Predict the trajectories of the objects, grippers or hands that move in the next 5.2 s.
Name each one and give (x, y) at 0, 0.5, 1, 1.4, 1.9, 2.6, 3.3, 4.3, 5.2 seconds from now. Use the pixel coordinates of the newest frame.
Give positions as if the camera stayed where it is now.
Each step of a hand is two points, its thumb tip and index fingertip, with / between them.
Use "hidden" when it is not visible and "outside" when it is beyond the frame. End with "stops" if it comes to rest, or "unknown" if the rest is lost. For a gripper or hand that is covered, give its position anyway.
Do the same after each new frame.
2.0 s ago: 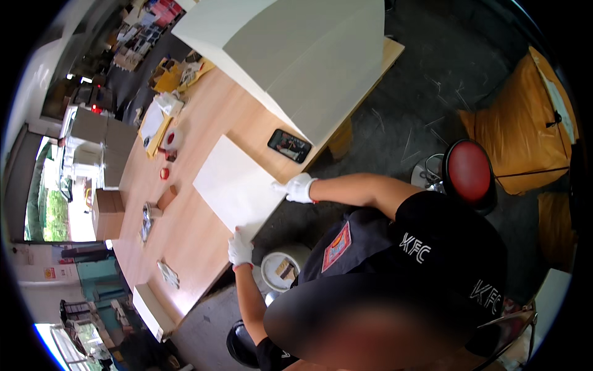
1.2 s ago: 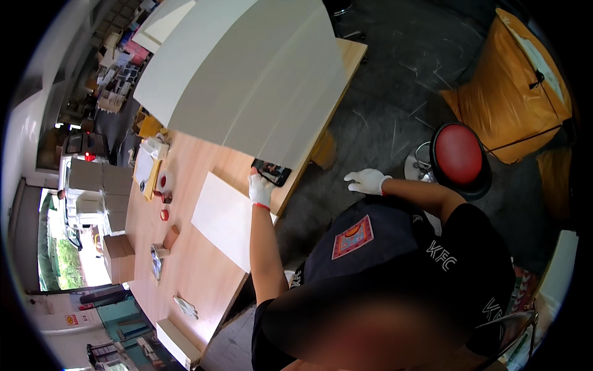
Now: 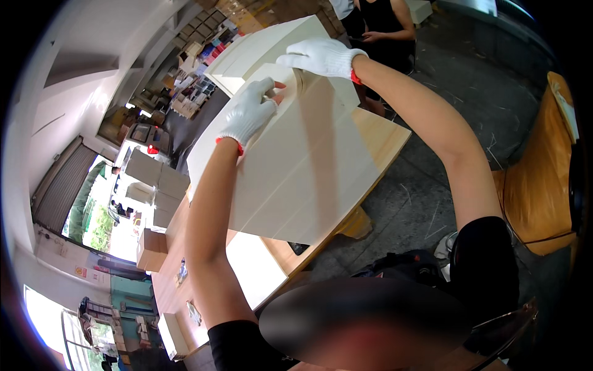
left hand: (277, 100)/(277, 92) (283, 93)/(281, 77) (286, 97)/(281, 75) (279, 91)/(280, 76) (279, 93)/(280, 79) (288, 96)/(283, 86) (289, 96)/(283, 86) (278, 85)/(279, 74) (279, 89)/(279, 76)
right hand: (276, 63)/(288, 56) (294, 54)/(306, 67) (298, 54)/(307, 65) (295, 54)/(309, 66) (294, 56)/(311, 68) (296, 55)/(310, 65) (295, 57)/(315, 65) stops

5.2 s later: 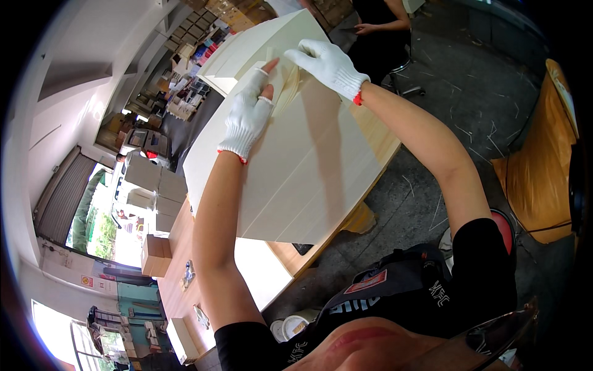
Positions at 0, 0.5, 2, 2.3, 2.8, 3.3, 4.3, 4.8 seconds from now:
left hand: (275, 87)/(275, 73) (288, 98)/(279, 83) (278, 88)/(280, 74) (287, 94)/(279, 78) (285, 93)/(278, 81) (274, 88)/(276, 72) (287, 99)/(279, 82) (269, 90)/(277, 77)
right hand: (290, 54)/(314, 60) (291, 54)/(313, 61) (291, 53)/(308, 61) (292, 53)/(307, 61) (291, 54)/(309, 60) (288, 55)/(309, 63) (290, 57)/(308, 63) (304, 76)/(322, 65)

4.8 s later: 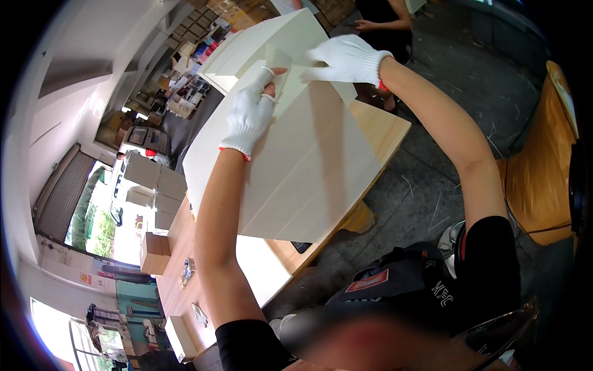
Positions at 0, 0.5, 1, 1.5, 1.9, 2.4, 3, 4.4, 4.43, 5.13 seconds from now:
left hand: (272, 86)/(280, 74) (283, 90)/(282, 78) (286, 91)/(283, 76) (288, 92)/(283, 78) (276, 85)/(281, 75) (282, 92)/(285, 72) (280, 88)/(283, 78) (289, 98)/(284, 80) stops
right hand: (307, 73)/(325, 63) (297, 54)/(316, 63) (296, 55)/(316, 65) (295, 55)/(317, 64) (297, 56)/(320, 64) (301, 56)/(320, 62) (295, 57)/(313, 65) (297, 57)/(317, 67) stops

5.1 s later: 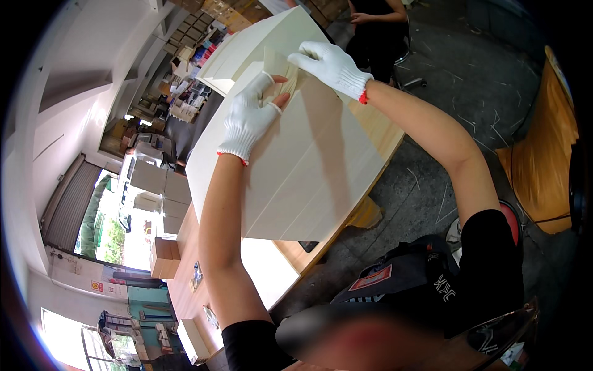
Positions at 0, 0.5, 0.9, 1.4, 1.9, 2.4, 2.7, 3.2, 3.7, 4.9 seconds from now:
batch of white paper sheets: (221, 125) (222, 126) (221, 126) (221, 126) (220, 126) (220, 126) (221, 126) (243, 101) (173, 156) (196, 273)
left hand: (286, 99)/(281, 82) (275, 98)/(281, 76) (274, 93)/(280, 80) (285, 99)/(279, 82) (272, 92)/(277, 76) (285, 100)/(279, 84) (280, 106)/(281, 78) (264, 123)/(253, 96) (135, 129)/(139, 126) (187, 283)/(187, 269)
right hand: (291, 59)/(314, 64) (299, 61)/(323, 60) (286, 63)/(301, 62) (290, 59)/(308, 65) (289, 59)/(312, 66) (291, 59)/(313, 68) (291, 61)/(309, 60) (293, 131)/(276, 102) (297, 129)/(276, 103) (237, 266)/(214, 263)

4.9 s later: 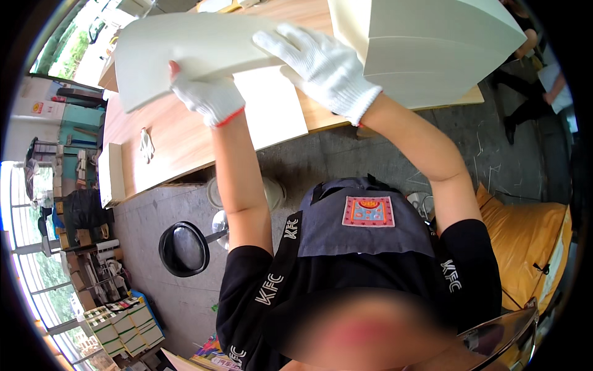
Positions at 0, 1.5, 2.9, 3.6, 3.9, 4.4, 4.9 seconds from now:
batch of white paper sheets: (204, 46) (260, 99) (265, 101) (265, 98) stops
left hand: (170, 62)/(182, 43) (247, 157)/(236, 134) (245, 156)/(238, 139) (246, 154)/(239, 138) (245, 154)/(239, 135) (243, 150)/(236, 134) (330, 107)/(317, 93)
right hand: (287, 68)/(265, 39) (301, 138)/(295, 114) (306, 134)/(303, 122) (306, 133)/(308, 127) (312, 132)/(303, 119) (319, 146)/(309, 128) (380, 163)/(380, 152)

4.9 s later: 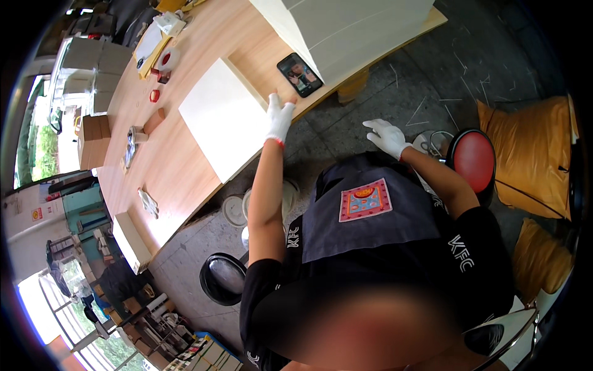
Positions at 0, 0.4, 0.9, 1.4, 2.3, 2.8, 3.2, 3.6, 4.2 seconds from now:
black smartphone: (299, 75) (300, 75) (286, 77) (329, 69) stops
left hand: (294, 102)/(276, 91) (313, 84)/(294, 74) (297, 88)/(270, 78) unknown
right hand: (371, 138)/(367, 125) (385, 137)/(383, 125) (390, 121)/(387, 110) unknown

